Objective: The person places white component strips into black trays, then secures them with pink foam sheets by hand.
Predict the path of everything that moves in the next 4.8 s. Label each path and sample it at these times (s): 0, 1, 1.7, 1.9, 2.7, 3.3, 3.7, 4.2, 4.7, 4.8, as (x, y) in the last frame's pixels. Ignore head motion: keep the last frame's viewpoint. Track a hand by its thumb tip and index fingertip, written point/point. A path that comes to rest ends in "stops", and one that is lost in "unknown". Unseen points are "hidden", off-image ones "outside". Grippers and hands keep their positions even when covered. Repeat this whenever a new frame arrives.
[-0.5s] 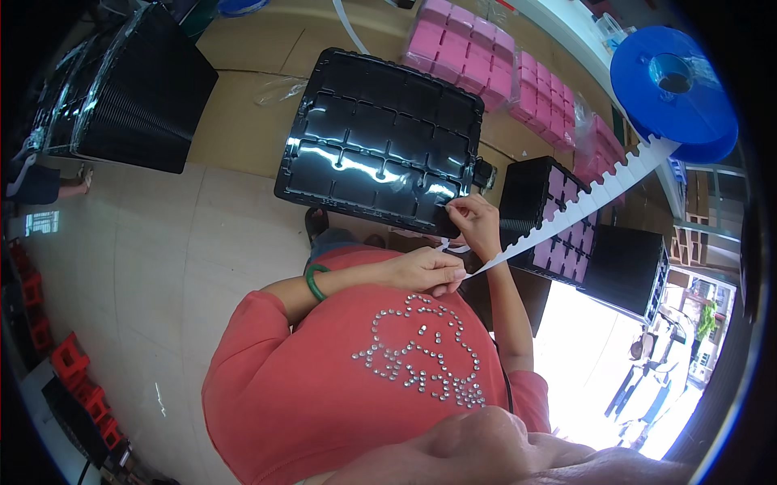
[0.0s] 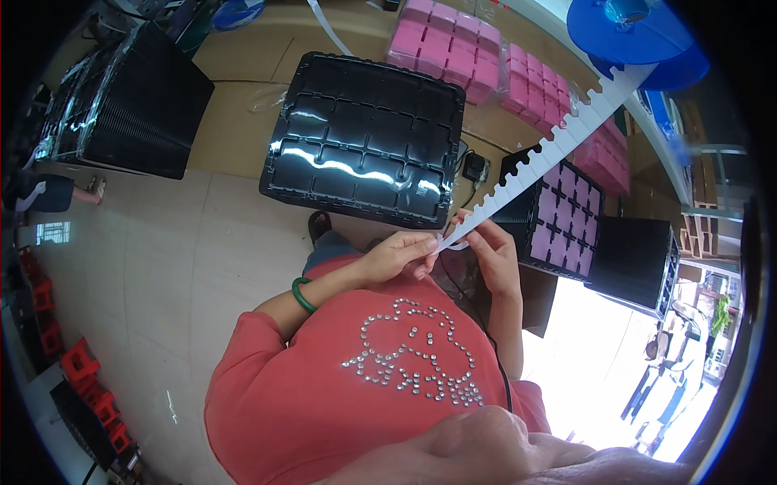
long white notched component strip: (534, 167) (523, 156) (529, 159) (531, 159) (530, 148) (472, 94) (443, 79) (454, 63) (413, 36) (409, 40)
left hand: (435, 241)/(429, 267) (410, 197)/(400, 222) (417, 200)/(407, 226) (418, 205)/(411, 230) (414, 207)/(413, 235) (324, 161)/(332, 182) (314, 139)/(322, 159) (320, 116)/(329, 138) (317, 98)/(312, 80) (318, 98)/(316, 80)
right hand: (467, 236)/(466, 228) (451, 110)/(454, 108) (447, 109)/(449, 106) (445, 109)/(447, 107) (462, 191)/(456, 182) (355, 74)/(358, 77) (343, 69)/(348, 68) (402, 122)/(413, 116) (331, 66)/(337, 62) (330, 67)/(335, 63)

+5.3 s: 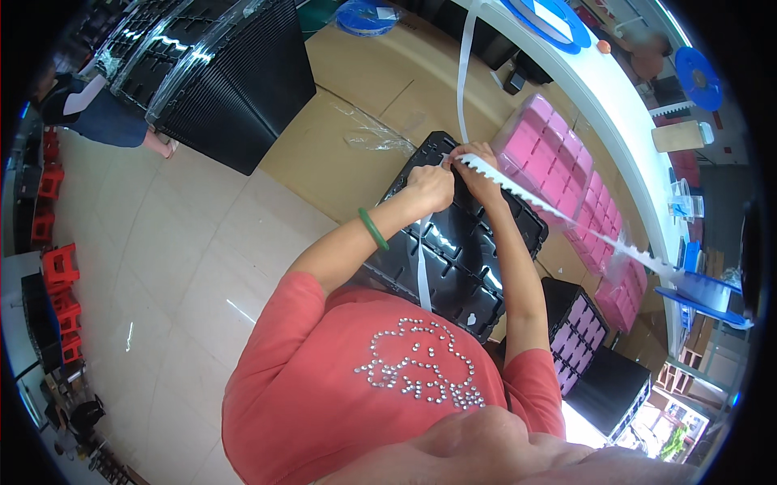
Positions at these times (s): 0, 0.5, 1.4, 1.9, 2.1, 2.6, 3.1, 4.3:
long white notched component strip: (524, 195) (536, 250) (545, 189) (534, 276) (538, 269) (508, 281) (525, 324) (527, 316)
small white adhesive tab: hidden hidden hidden hidden hidden (428, 288) (384, 228) (381, 228)
left hand: (442, 191)/(441, 170) (438, 217)/(438, 193) (451, 184)/(445, 172) (447, 239)/(447, 236) (446, 287)/(447, 302) (423, 328)/(422, 333) (423, 342)/(420, 343) (426, 330)/(421, 332)
right hand: (456, 163)/(457, 158) (463, 195)/(465, 191) (457, 163)/(460, 159) (469, 236)/(467, 228) (474, 282)/(463, 261) (439, 287)/(436, 284) (392, 226)/(396, 223) (388, 226)/(391, 227)

